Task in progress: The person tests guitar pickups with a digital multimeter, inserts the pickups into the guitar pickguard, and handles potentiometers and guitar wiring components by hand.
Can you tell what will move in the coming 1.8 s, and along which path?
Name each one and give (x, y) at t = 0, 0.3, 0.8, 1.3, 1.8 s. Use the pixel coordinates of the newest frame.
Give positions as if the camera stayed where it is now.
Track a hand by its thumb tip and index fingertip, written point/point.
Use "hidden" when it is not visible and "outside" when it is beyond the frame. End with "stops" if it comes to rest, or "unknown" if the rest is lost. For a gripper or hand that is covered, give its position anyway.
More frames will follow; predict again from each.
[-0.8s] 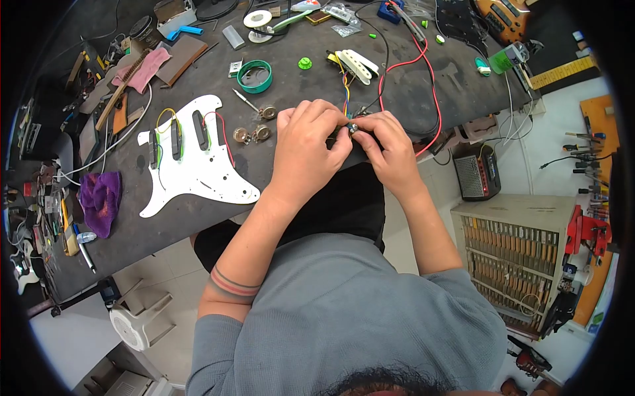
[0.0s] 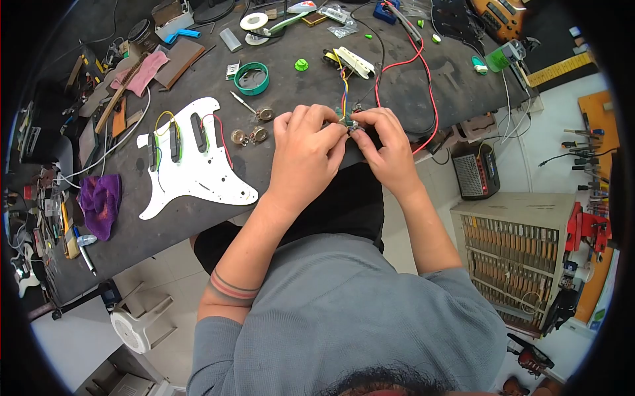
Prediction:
guitar wiring harness with potentiometers: (350, 121) (343, 122) (337, 124) stops
left hand: (341, 139)/(341, 133) (341, 140)/(327, 149) (262, 264)/(264, 261) (232, 280)/(225, 282) (222, 279)/(218, 276)
right hand: (355, 133)/(357, 119) (353, 139)/(354, 121) (410, 58)/(399, 37) unknown

